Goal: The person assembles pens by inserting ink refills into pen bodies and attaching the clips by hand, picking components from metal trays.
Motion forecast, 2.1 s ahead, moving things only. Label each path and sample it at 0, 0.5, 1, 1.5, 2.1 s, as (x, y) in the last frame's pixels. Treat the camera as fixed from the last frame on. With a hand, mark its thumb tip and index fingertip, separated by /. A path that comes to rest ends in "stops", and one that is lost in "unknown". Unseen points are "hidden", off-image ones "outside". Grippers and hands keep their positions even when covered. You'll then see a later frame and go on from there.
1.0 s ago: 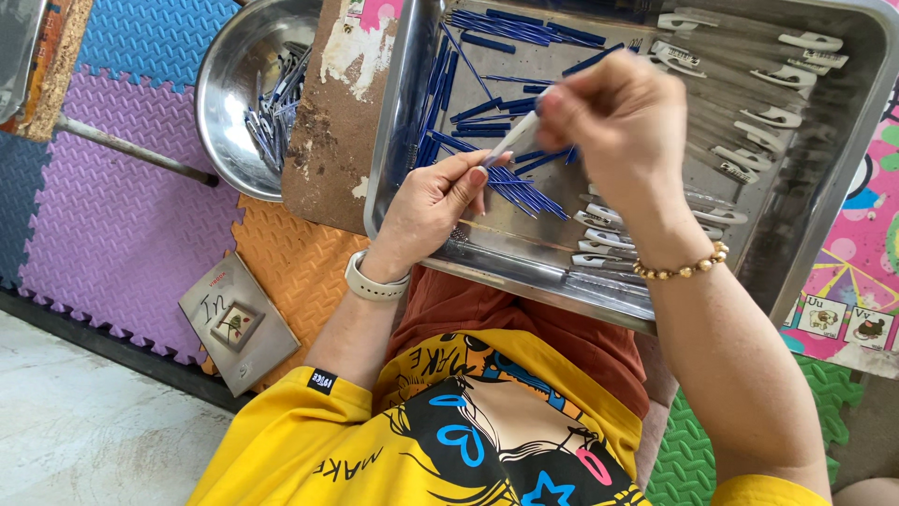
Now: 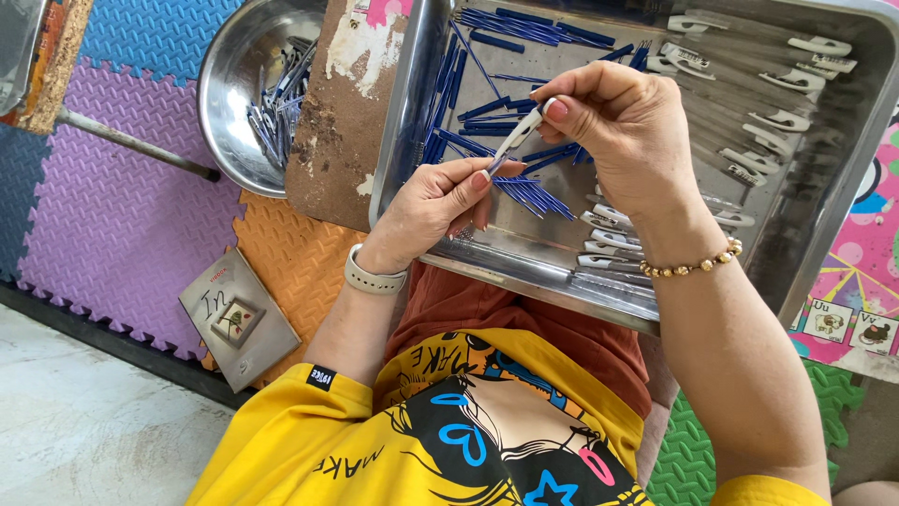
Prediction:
right hand: (542, 101)/(538, 99) (543, 103)/(559, 108) (543, 105)/(564, 116) (548, 103)/(539, 89) (540, 107)/(561, 121)

